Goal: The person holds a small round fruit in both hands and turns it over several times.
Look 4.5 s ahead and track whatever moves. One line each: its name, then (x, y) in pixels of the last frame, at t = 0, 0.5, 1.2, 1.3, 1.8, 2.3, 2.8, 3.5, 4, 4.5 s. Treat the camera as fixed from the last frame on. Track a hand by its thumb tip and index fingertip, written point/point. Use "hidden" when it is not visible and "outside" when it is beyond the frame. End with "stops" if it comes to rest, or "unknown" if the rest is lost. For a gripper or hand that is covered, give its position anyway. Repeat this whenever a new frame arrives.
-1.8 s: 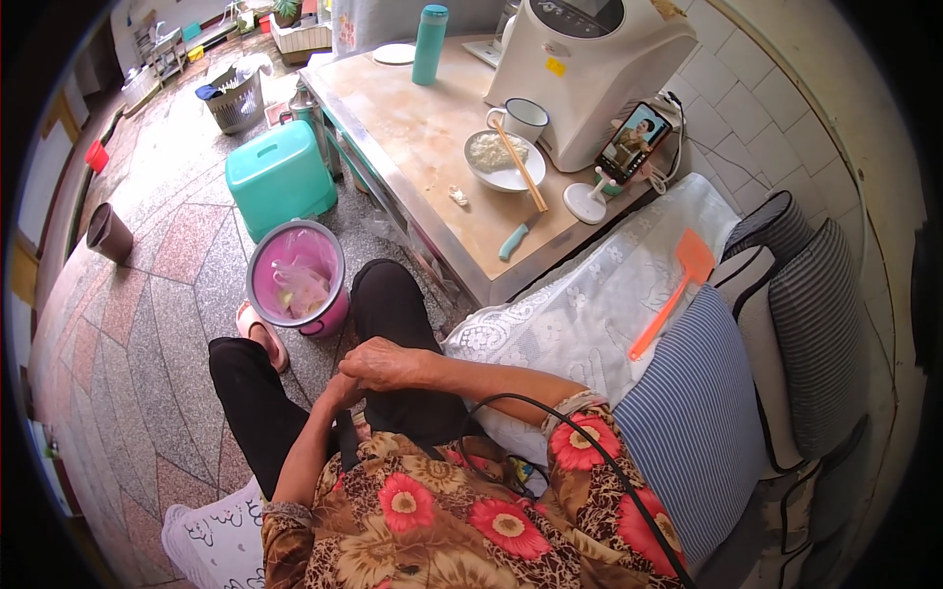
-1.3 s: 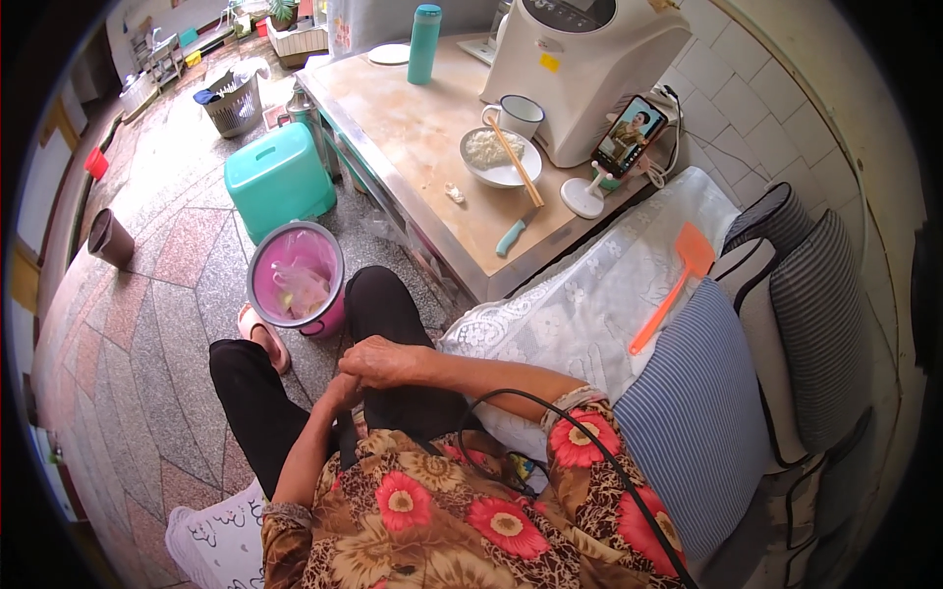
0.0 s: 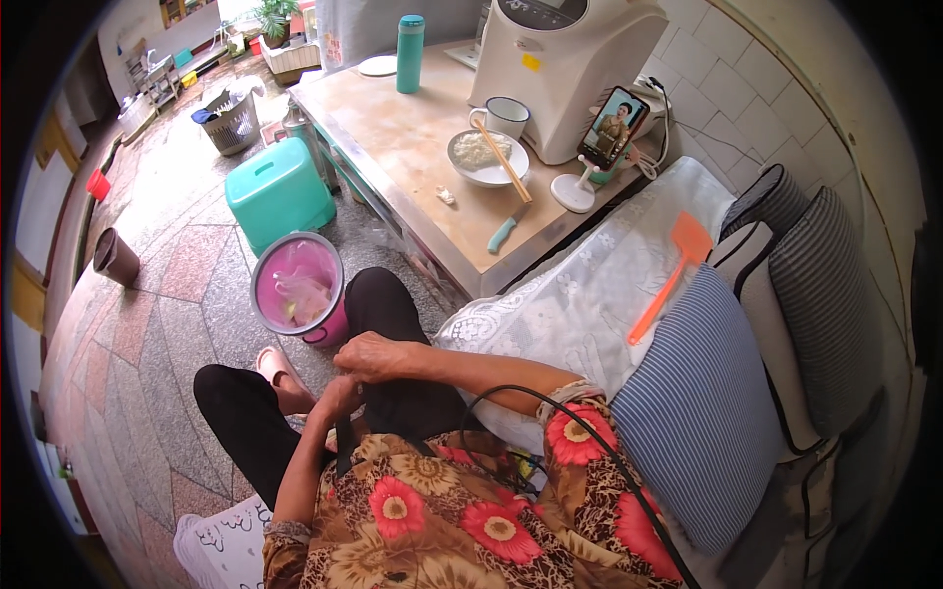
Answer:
left hand: (362, 391)/(361, 386) (372, 392)/(380, 384) (373, 398)/(377, 379) (373, 397)/(377, 377) (371, 396)/(376, 376) (322, 397)/(322, 384) (274, 527)/(259, 522) (280, 526)/(266, 520) (259, 515)/(252, 511) (293, 378)/(293, 374)
right hand: (353, 376)/(352, 367) (364, 375)/(360, 370) (364, 380)/(360, 373) (362, 381)/(359, 374) (363, 379)/(359, 374) (366, 379)/(360, 372) (359, 384)/(353, 375) (350, 383)/(342, 370) (352, 359)/(345, 353) (395, 343)/(390, 333)

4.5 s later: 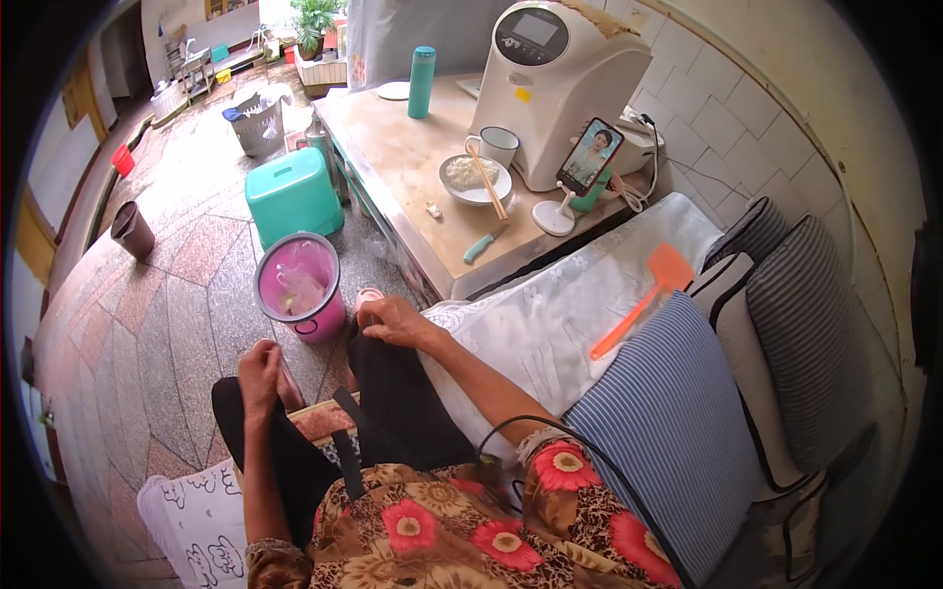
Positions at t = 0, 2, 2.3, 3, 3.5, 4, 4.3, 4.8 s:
small round yellow-red peach: (451, 363) (451, 363) (451, 363) (451, 363) (451, 363) (451, 363) (461, 366) (428, 348)
left hand: (277, 350)/(278, 349) (367, 381)/(363, 381) (367, 381)/(362, 381) (346, 368)/(341, 365) (337, 396)/(332, 390) (338, 419)/(325, 414) (340, 416)/(325, 410) (344, 416)/(333, 405)
right hand: (370, 332)/(368, 322) (591, 274)/(600, 277) (592, 276)/(601, 279) (600, 275)/(605, 277) (404, 272)/(403, 270) (405, 323)/(408, 320) (428, 375)/(438, 378) (451, 369)/(461, 368)

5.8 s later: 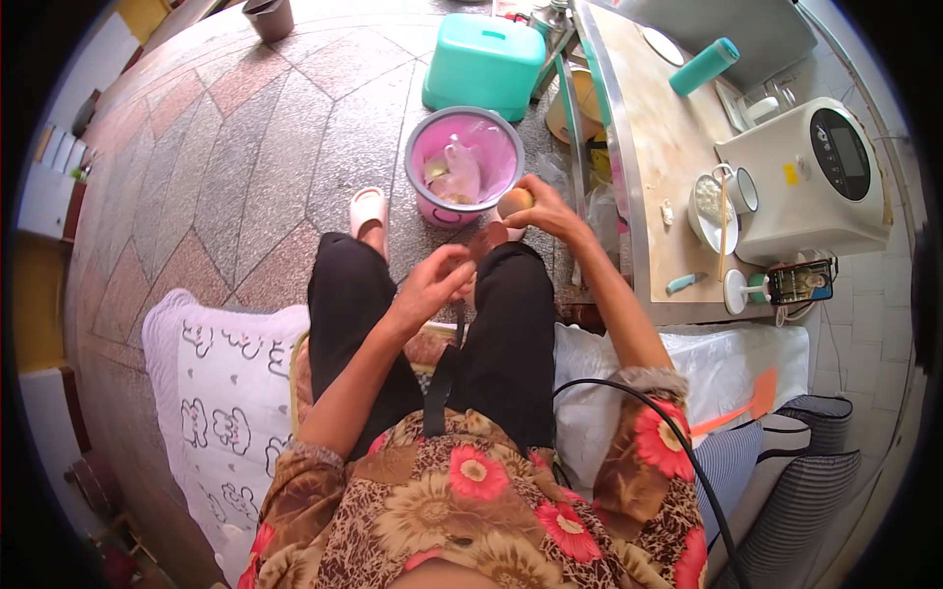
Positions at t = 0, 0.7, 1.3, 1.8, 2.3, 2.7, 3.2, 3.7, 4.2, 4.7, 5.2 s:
small round yellow-red peach: (514, 203) (468, 289) (465, 294) (471, 292) (482, 284) (487, 293) (488, 286) (490, 278) (501, 277) (486, 291) (474, 302)
left hand: (468, 266)/(471, 256) (484, 283)/(476, 248) (444, 257)/(481, 262) (456, 258)/(481, 264) (449, 260)/(468, 258) (458, 269)/(469, 273) (467, 272)/(479, 267) (464, 266)/(481, 252) (473, 269)/(488, 249) (458, 270)/(467, 266) (444, 252)/(458, 255)
right hand: (507, 221)/(515, 193) (480, 300)/(480, 250) (468, 297)/(475, 258) (465, 295)/(471, 262) (456, 293)/(468, 254) (453, 294)/(472, 265) (458, 295)/(477, 263) (466, 289)/(481, 249) (473, 285)/(489, 243) (453, 294)/(476, 260) (449, 308)/(460, 267)

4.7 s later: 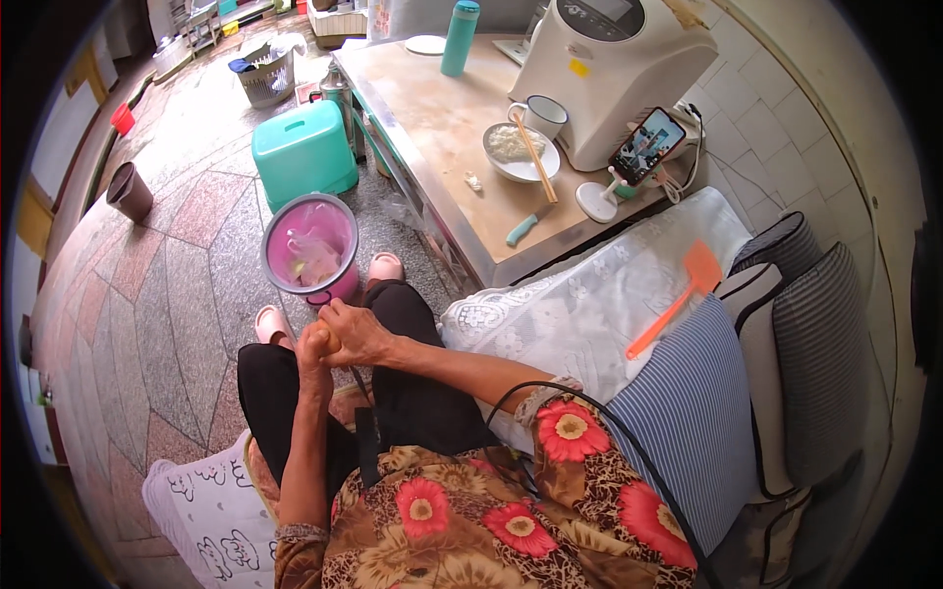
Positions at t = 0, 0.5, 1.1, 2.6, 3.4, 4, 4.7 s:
small round yellow-red peach: (327, 339) (327, 353) (335, 368) (345, 373) stops
left hand: (321, 335)/(331, 328) (309, 328)/(324, 324) (322, 343)/(336, 334) (332, 344)/(346, 342) stops
right hand: (325, 356)/(328, 319) (328, 369)/(320, 332) (324, 351)/(327, 342) (343, 362)/(341, 353) stops

